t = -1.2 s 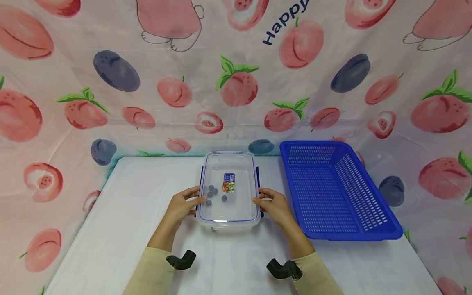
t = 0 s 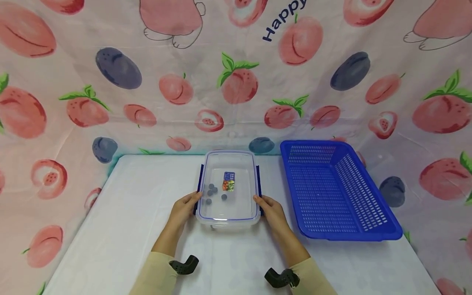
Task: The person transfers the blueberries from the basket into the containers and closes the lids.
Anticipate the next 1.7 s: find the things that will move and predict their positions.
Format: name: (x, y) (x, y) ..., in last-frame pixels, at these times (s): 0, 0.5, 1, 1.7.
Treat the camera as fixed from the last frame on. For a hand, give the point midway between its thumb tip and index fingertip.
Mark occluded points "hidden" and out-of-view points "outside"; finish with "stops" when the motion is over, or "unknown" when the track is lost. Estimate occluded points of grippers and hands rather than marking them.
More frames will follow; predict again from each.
left hand: (202, 192) (203, 182) (206, 174) (207, 175)
right hand: (258, 196) (258, 186) (256, 177) (255, 177)

